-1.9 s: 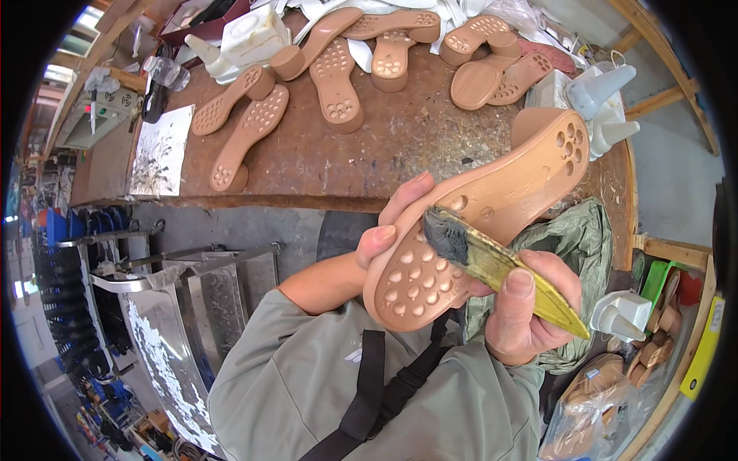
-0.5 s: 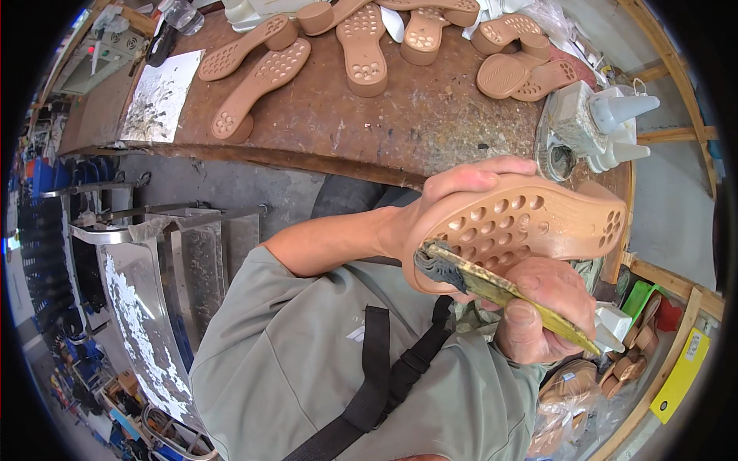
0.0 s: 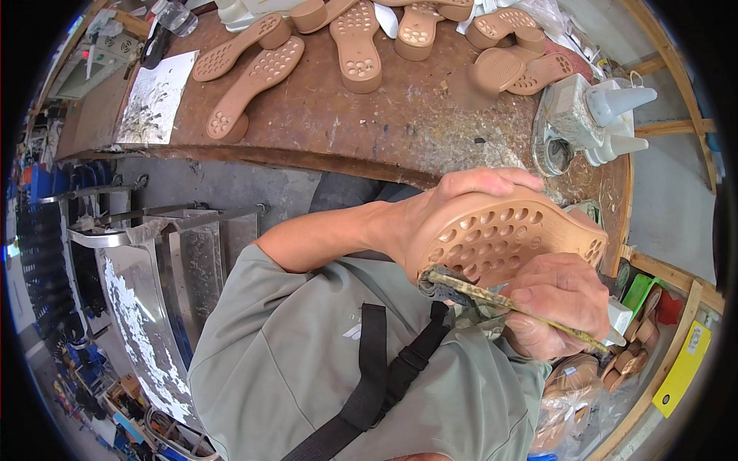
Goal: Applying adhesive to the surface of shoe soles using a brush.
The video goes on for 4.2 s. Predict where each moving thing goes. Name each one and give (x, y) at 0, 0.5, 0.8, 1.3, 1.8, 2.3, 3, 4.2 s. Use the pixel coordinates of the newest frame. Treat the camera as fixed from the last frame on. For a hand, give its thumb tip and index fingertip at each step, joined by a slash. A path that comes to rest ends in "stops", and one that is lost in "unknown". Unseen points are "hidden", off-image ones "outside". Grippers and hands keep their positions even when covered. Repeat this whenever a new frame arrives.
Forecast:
yellow-handled glue brush: (507, 304) (517, 301) (597, 212) (539, 170) (514, 228) (596, 193) (586, 166) (578, 181)
tan heeled shoe sole: (507, 236) (511, 241) (475, 181) (471, 189) (469, 174) (429, 183) (455, 171) (504, 196)
left hand: (469, 297)/(508, 189) (452, 308)/(515, 184) (432, 166)/(504, 114) (382, 97)/(501, 104) (386, 86)/(513, 108) (376, 119)/(455, 123) (440, 175)/(456, 176) (471, 202)/(501, 206)
right hand: (493, 320)/(522, 295) (503, 320)/(522, 298) (605, 229)/(613, 200) (532, 166)/(552, 146) (505, 229)/(526, 207) (598, 187)/(595, 178) (587, 160)/(585, 160) (596, 180)/(592, 162)

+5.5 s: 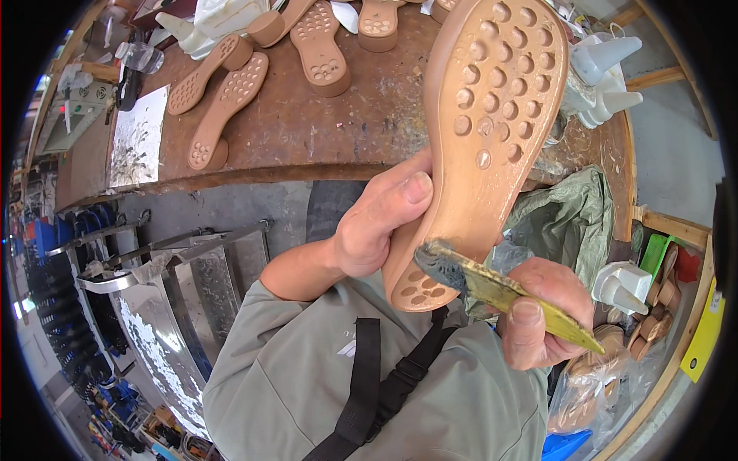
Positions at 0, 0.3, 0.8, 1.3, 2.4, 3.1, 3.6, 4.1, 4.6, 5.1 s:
yellow-handled glue brush: (505, 293) (556, 229) (504, 288) (517, 275) (506, 317) (597, 179) (584, 183) (605, 201) (586, 192) (591, 169)
tan heeled shoe sole: (479, 161) (498, 169) (466, 152) (452, 153) (487, 226) (423, 148) (518, 18) hidden hidden hidden
tan heeled shoe sole: (480, 35) (480, 35) (480, 35) (480, 35) (480, 35) (480, 35) (480, 35) (480, 35) (477, 27) (412, 110)
left hand: (423, 180)/(486, 160) (423, 204)/(483, 171) (414, 149)/(478, 129) (414, 131)/(478, 120) (475, 182)/(504, 212) (368, 112)/(444, 145) (445, 159)/(413, 37) unknown
right hand: (506, 300)/(532, 278) (583, 232)/(583, 196) (504, 297)/(535, 270) (517, 281)/(542, 247) (482, 329)/(478, 308) (610, 188)/(605, 165) (587, 177)/(583, 167) (607, 197)/(603, 187) (592, 186)/(586, 178) (596, 163)/(592, 156)

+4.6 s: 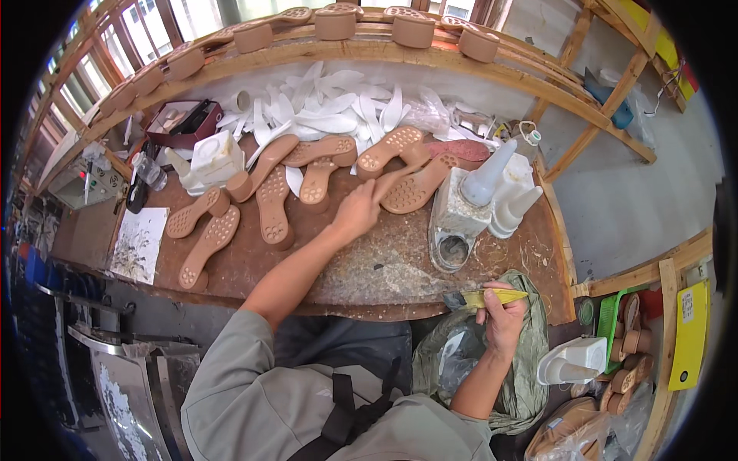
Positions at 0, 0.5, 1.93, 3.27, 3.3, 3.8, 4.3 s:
yellow-handled glue brush: (484, 298) (488, 278) (479, 252) (445, 295) (442, 299) (382, 338) (349, 354)
tan heeled shoe sole: (392, 179) (320, 266) (353, 267) (347, 327) (346, 327) (348, 313) (345, 310)
left hand: (377, 199)/(370, 183) (341, 274)/(353, 256) (357, 311)/(320, 249) (258, 397)/(284, 323) (257, 393)/(287, 320) (266, 338)/(323, 300) (280, 317)/(335, 290)
right hand: (487, 293)/(485, 286) (490, 272)/(488, 267) (478, 248)/(482, 247) (462, 289)/(468, 272) (454, 296)/(463, 280) (386, 343)/(399, 329) (351, 359)/(366, 345)

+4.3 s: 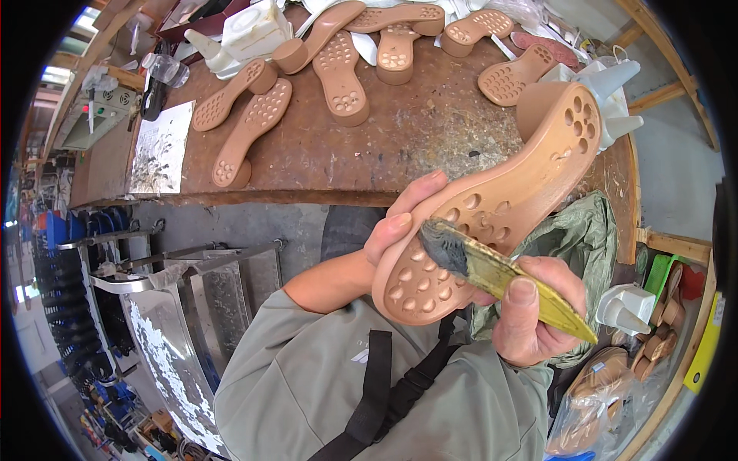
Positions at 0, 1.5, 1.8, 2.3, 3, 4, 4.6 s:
yellow-handled glue brush: (502, 274) (489, 316) (502, 328) (501, 330) (539, 195) (485, 262) (542, 257)
tan heeled shoe sole: (496, 207) (498, 256) (505, 263) (499, 267) (440, 229) (445, 219) (440, 193)
left hand: (395, 216)/(460, 177) (469, 321)/(466, 212) (470, 320)/(481, 225) (447, 335)/(487, 211) (350, 167)/(460, 136) (355, 137)/(485, 128) (380, 127)/(460, 121)
right hand: (504, 281)/(526, 262) (484, 326)/(509, 301) (490, 341)/(505, 320) (492, 341)/(496, 328) (547, 200)/(558, 169) (477, 265)/(496, 236) (544, 247)/(550, 225)

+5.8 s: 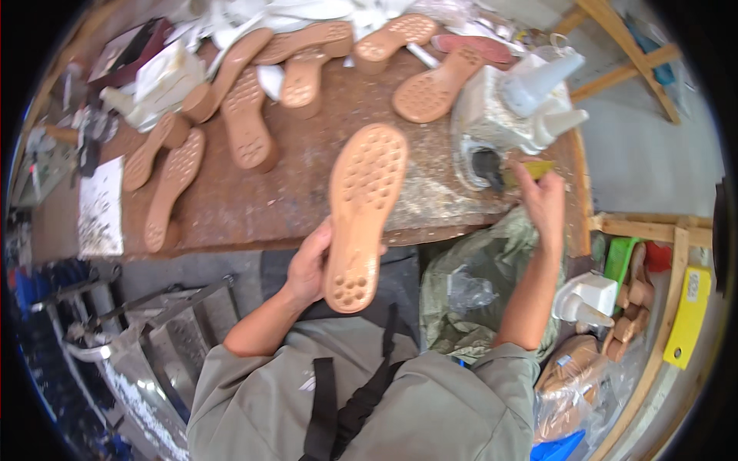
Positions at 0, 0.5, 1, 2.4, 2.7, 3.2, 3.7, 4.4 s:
yellow-handled glue brush: (517, 173) (479, 250) (463, 256) (377, 397) (376, 393) (367, 418) (403, 386) (500, 207)
tan heeled shoe sole: (362, 219) (372, 248) (378, 285) (357, 275) (358, 279) (390, 308) (381, 318) (292, 212)
left hand: (328, 225)/(365, 213) (318, 274)/(379, 240) (315, 321)/(387, 274) (299, 261)/(373, 243) (309, 260)/(382, 250) (354, 275)/(403, 287) (370, 273)/(399, 293) (278, 264)/(276, 207)
right hand: (518, 166)/(518, 167) (502, 237)/(499, 218) (488, 254)/(495, 221) (381, 395)/(392, 383) (378, 394)/(390, 374) (364, 419)/(354, 412) (389, 401)/(378, 388) (507, 204)/(503, 191)

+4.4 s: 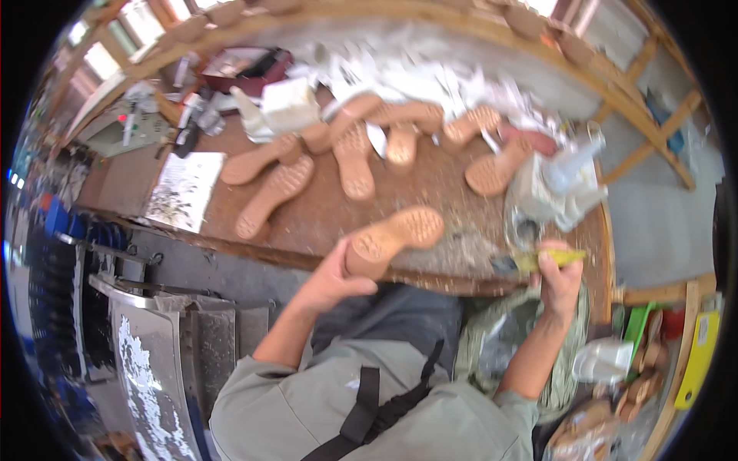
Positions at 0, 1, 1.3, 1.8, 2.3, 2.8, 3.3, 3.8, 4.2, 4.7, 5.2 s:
yellow-handled glue brush: (537, 260) (545, 230) (547, 222) (544, 249) (556, 257) (553, 249) (544, 239) (549, 240) (555, 254) (533, 274) (552, 251)
tan heeled shoe sole: (261, 159) (261, 159) (261, 159) (265, 159) (277, 149) (436, 235) (432, 239) (429, 216) (427, 246) (437, 283) (438, 295)
right hand: (543, 258)/(541, 250) (530, 215)/(532, 208) (537, 216)/(536, 209) (548, 242)/(544, 236) (558, 253)/(554, 246) (554, 243)/(554, 240) (542, 235)/(544, 234) (549, 236)/(550, 236) (557, 249)/(556, 250) (547, 268)/(549, 258) (570, 246)/(567, 235)

